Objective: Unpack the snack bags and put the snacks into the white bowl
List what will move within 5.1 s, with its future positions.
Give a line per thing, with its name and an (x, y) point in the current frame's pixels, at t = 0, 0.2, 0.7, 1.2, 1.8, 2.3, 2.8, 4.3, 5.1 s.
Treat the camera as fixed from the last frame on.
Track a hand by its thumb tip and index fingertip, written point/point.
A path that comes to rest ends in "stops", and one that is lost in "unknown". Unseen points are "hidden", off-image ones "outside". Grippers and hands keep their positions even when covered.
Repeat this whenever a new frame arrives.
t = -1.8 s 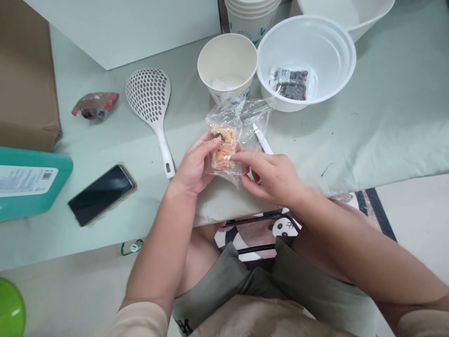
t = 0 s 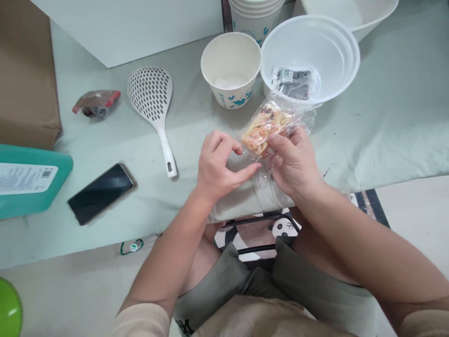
yellow pastry snack packet: (265, 129) (267, 128) (268, 130) (261, 143) (248, 152) (264, 141) (246, 165) (265, 143) (251, 156)
clear plastic wrap: (277, 136) (277, 135) (276, 138) (267, 146) (248, 155) (255, 148) (250, 165) (244, 145) (211, 148)
left hand: (261, 163)/(238, 157) (261, 161)/(240, 161) (239, 159)/(235, 167) (225, 159)/(217, 167) (225, 150)/(210, 150) (209, 134)/(197, 146) (243, 155)/(236, 148) (234, 153)/(223, 158) (203, 158)/(199, 169)
right hand: (263, 133)/(274, 122) (265, 131)/(273, 126) (263, 132)/(272, 130) (255, 146)/(262, 133) (244, 158)/(243, 141) (247, 150)/(259, 136) (236, 174)/(239, 161) (258, 148)/(261, 138) (245, 143)/(235, 147)

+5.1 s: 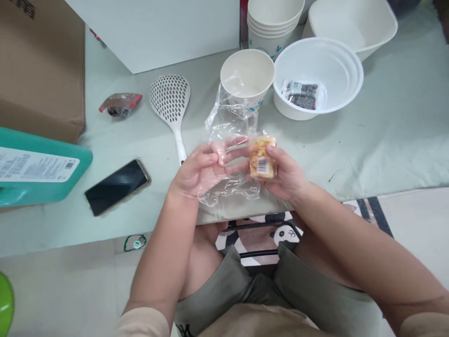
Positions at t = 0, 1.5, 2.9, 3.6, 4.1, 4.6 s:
yellow pastry snack packet: (262, 157) (315, 90) stops
clear plastic wrap: (230, 145) (230, 137) (234, 139) (239, 133) (239, 134) (260, 174)
left hand: (225, 153)/(217, 165) (206, 132)/(212, 147) (209, 138)/(211, 152) (218, 132)/(218, 149) (213, 147)/(212, 154) (207, 114)/(238, 151)
right hand: (260, 143)/(247, 148) (284, 129)/(283, 128) (300, 100)/(319, 69) (273, 130)/(271, 151) (295, 117)/(289, 132) unknown

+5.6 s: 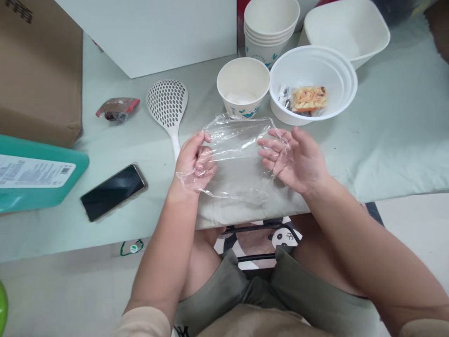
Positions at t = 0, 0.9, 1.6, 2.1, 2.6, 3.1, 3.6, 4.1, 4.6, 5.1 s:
clear plastic wrap: (235, 157) (228, 149) (227, 152) (233, 153) (231, 151) (212, 145) (214, 136) (226, 153) (233, 160) (234, 161)
left hand: (207, 129)/(207, 142) (188, 128)/(193, 139) (194, 128)/(197, 141) (197, 132)/(200, 143) (184, 128)/(190, 135) (157, 131)/(162, 135) (155, 131)/(167, 134) (207, 116)/(218, 116) (256, 161)/(257, 142) (256, 158)/(258, 139)
right hand: (285, 121)/(272, 134) (272, 144)/(277, 125) (276, 133)/(278, 131) (307, 114)/(300, 133) (259, 154)/(257, 143) (246, 172)/(242, 158) (251, 161)/(248, 158) (259, 169)/(255, 154) (267, 181)/(269, 149) (268, 185)/(265, 155)

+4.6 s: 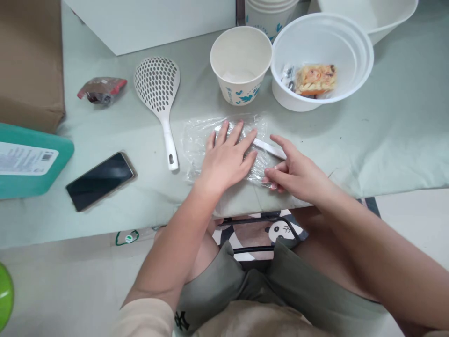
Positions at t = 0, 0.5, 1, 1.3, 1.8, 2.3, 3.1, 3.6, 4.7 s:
clear plastic wrap: (228, 150) (229, 151) (241, 146) (247, 143) (249, 146) (242, 147) (246, 133) (261, 144) (261, 155)
left hand: (252, 151)/(255, 130) (253, 148)/(255, 127) (208, 166)/(203, 153) (215, 178)/(224, 173) (205, 180)/(212, 181) (197, 181)/(200, 184) (182, 172)/(181, 174) (192, 165)/(186, 171) (212, 187)/(207, 150)
right hand: (264, 172)/(267, 138) (265, 177)/(263, 144) (281, 161)/(286, 134) (293, 155)/(297, 135) (297, 154)/(305, 134) (296, 158)/(293, 153) (292, 160)/(291, 165) unknown

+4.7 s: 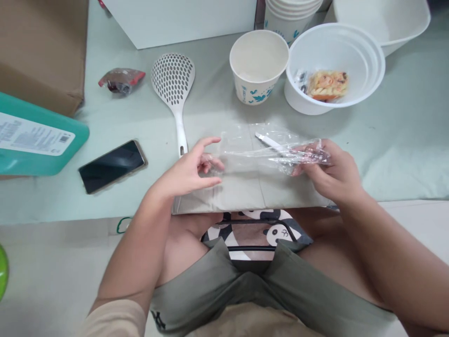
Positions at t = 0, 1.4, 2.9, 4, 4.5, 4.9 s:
clear plastic wrap: (270, 152) (252, 163) (254, 176) (239, 179) (243, 153) (239, 156)
left hand: (220, 179)/(218, 144) (210, 156)/(212, 149) (238, 164)/(236, 166) (231, 170)/(224, 167) (218, 139)/(201, 137) (214, 137)/(197, 138)
right hand: (300, 160)/(302, 165) (296, 169)/(292, 163) (275, 178)/(271, 175) (257, 170)/(257, 176) (289, 144)/(276, 135) (269, 158)/(262, 156)

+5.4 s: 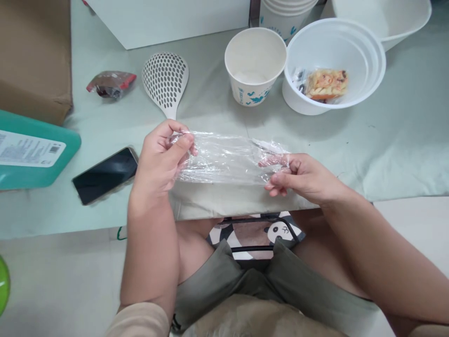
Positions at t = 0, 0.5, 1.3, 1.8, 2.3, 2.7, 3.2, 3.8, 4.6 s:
clear plastic wrap: (230, 158) (235, 167) (234, 165) (235, 162) (240, 165) (245, 169) (236, 160) (249, 152) (250, 155)
left hand: (203, 134)/(187, 138) (214, 141)/(194, 143) (211, 140)/(196, 144) (214, 139)/(196, 143) (218, 141)/(198, 145) (219, 140)/(201, 144) (208, 135)/(193, 138) (217, 150)/(206, 152) (190, 130)/(193, 145)
right hand: (263, 178)/(258, 170) (276, 156)/(271, 176) (268, 162)/(270, 165) (277, 156)/(285, 166) (280, 158)/(289, 154) (284, 157)/(293, 144) (271, 167)/(263, 161) (279, 154)/(279, 150) (304, 149)/(294, 161)

